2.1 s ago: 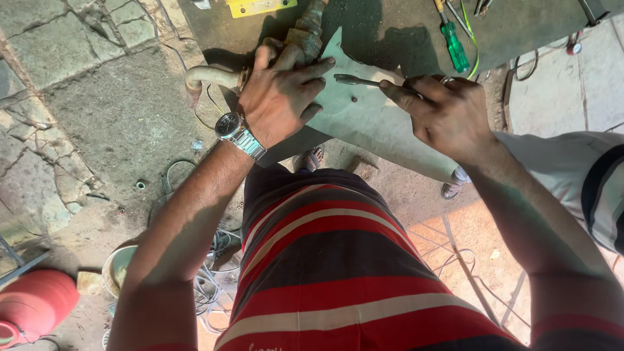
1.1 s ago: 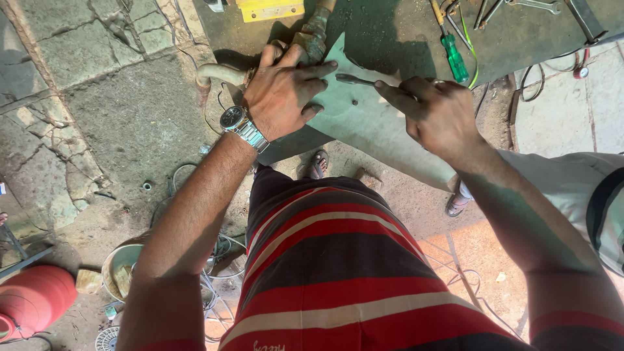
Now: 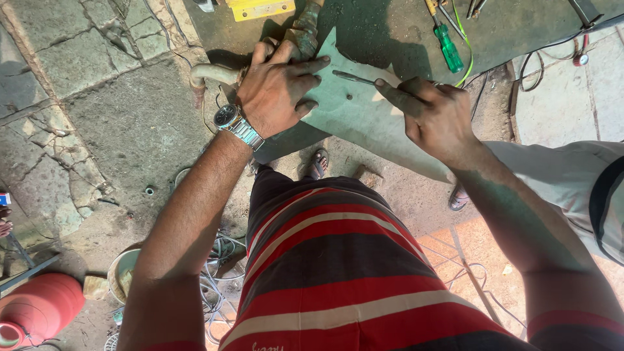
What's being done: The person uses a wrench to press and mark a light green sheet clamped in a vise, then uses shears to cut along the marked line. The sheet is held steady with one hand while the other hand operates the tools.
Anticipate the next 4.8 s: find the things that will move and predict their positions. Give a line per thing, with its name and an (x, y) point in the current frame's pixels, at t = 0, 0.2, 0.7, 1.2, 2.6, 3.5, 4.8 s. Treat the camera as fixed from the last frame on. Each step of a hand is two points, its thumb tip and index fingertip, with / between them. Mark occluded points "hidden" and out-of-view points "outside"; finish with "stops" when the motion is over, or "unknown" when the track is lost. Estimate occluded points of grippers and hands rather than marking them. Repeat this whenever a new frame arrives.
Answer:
metal open-end wrench: (369, 82) (365, 84) (361, 95) (359, 103) (335, 122) (321, 117) (334, 118)
left hand: (313, 108)/(312, 83) (310, 108)/(310, 85) (309, 111)/(308, 89) (307, 119)/(306, 95) (304, 112)/(296, 88) (299, 113)/(295, 85) (297, 117)/(290, 89)
right hand: (414, 98)/(381, 87) (412, 96)/(376, 86) (406, 107)/(374, 94) (401, 117)/(370, 104) (345, 167)/(340, 133) (316, 170)/(322, 132) (333, 163)/(342, 129)

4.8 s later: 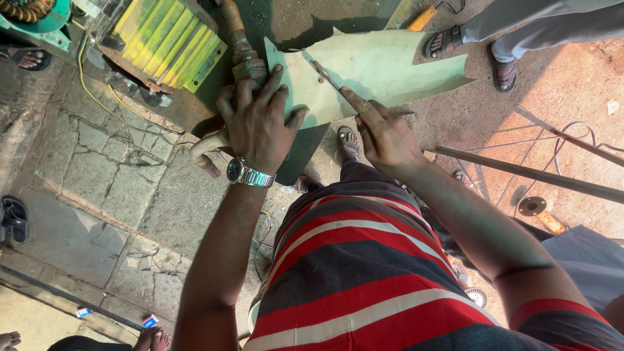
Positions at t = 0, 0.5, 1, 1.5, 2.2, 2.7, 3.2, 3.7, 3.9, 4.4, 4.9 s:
metal open-end wrench: (334, 85) (328, 96) (328, 93) (329, 92) (324, 97) (335, 93) (333, 98) (334, 96) (332, 97) (322, 104) (325, 98)
left hand: (303, 110)/(280, 92) (303, 108)/(279, 90) (301, 108)/(278, 89) (297, 109)/(276, 85) (295, 107)/(278, 82) (289, 108)/(283, 86) (291, 107)/(282, 76) stops
right hand: (361, 124)/(348, 89) (365, 128)/(343, 95) (368, 123)/(342, 92) (362, 126)/(335, 92) (362, 125)/(338, 93) (363, 123)/(344, 91) (364, 127)/(344, 95) (349, 121)/(337, 98) (352, 123)/(338, 99) (347, 122)/(334, 99) (350, 115)/(338, 93)

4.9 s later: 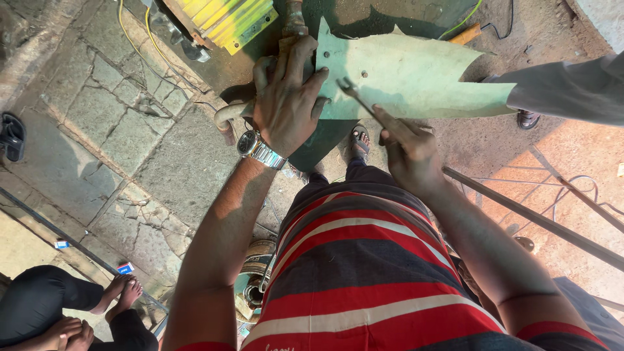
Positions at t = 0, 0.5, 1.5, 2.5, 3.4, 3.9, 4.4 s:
left hand: (324, 102)/(322, 72) (327, 102)/(323, 78) (328, 101)/(320, 44) (327, 95)/(321, 36) (326, 92)/(319, 31) (324, 91)/(323, 33) (320, 81)/(313, 25)

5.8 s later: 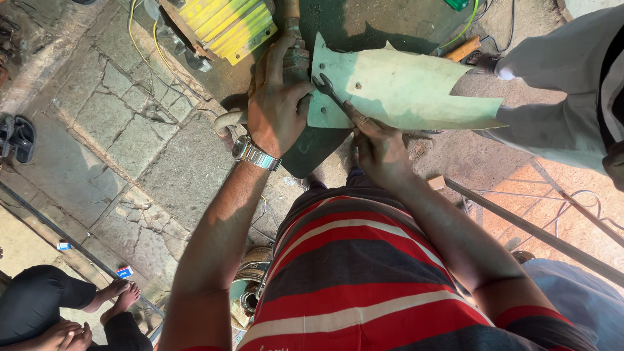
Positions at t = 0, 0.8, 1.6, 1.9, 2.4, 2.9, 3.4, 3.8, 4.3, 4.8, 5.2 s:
metal open-end wrench: (339, 102) (340, 101) (357, 92) (347, 95) (346, 97) (344, 94) (347, 95) (346, 100) (348, 95) (370, 87) (391, 83)
left hand: (310, 101)/(310, 91) (309, 103)/(307, 96) (308, 103)/(307, 96) (310, 99)/(311, 83) (308, 101)/(310, 85) (307, 99)/(309, 82) (314, 110)/(309, 82) (318, 112)/(309, 83) (323, 108)/(311, 79) (330, 110)/(319, 95) (332, 112)/(331, 91)
right hand: (361, 132)/(347, 103) (363, 131)/(351, 102) (372, 126)/(364, 95) (366, 129)/(356, 99) (368, 128)/(351, 101) (371, 126)/(353, 96) (355, 129)/(355, 97) (352, 134)/(351, 104) (346, 140)/(351, 100) (377, 130)/(379, 91) (407, 115)/(403, 81)

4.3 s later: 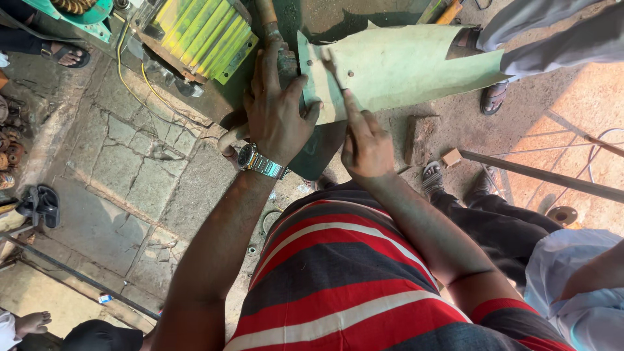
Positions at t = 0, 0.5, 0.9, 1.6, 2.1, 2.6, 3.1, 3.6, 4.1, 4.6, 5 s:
metal open-end wrench: (341, 86) (361, 71) (381, 62) (388, 99) (392, 101) (395, 92) (381, 103) (369, 115) (366, 115) (367, 117) (364, 121)
left hand: (319, 106)/(301, 80) (327, 106)/(312, 94) (329, 107)/(324, 86) (333, 106)/(325, 81) (339, 104)/(330, 84) (354, 92)/(343, 72) (349, 95)/(341, 66) (343, 99)/(337, 72) (340, 94)/(334, 85) (339, 92)/(334, 77) (340, 90)/(335, 57)
right hand: (349, 131)/(345, 90) (378, 113)/(371, 73) (405, 90)/(393, 56) (408, 127)/(403, 100) (410, 126)/(408, 101) (406, 124)/(404, 94) (395, 140)/(392, 109) (378, 149)/(380, 121) (372, 148)/(376, 120) (374, 146)/(378, 118) (372, 152)/(378, 125)

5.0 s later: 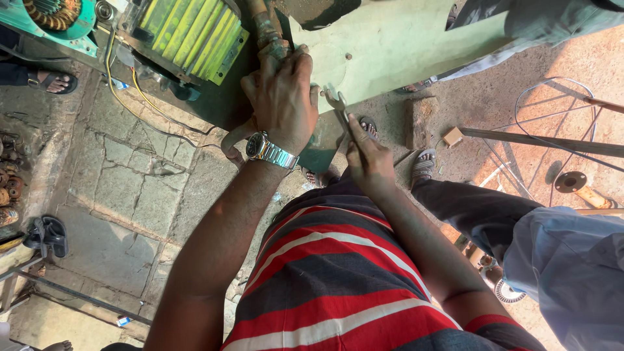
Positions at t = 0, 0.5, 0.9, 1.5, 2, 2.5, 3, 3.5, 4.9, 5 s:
metal open-end wrench: (344, 116) (345, 119) (355, 120) (336, 120) (343, 119) (382, 101) (414, 16) (397, 11) (362, 7) (361, 7)
left hand: (315, 87)/(305, 53) (315, 91)/(305, 80) (316, 91)/(306, 78) (309, 96)/(303, 83) (309, 98)/(305, 85) (312, 98)/(310, 74) (363, 80)/(354, 54) (396, 69)/(365, 32) (395, 62)/(370, 33) (410, 58)/(375, 32)
right hand: (357, 147)/(359, 119) (354, 146)/(355, 119) (361, 147)/(362, 123) (357, 153)/(347, 127) (365, 155)/(353, 125) (388, 128)/(392, 102) (425, 44)/(424, 8) (415, 26)/(400, 2) (401, 4)/outside (400, 2)/outside

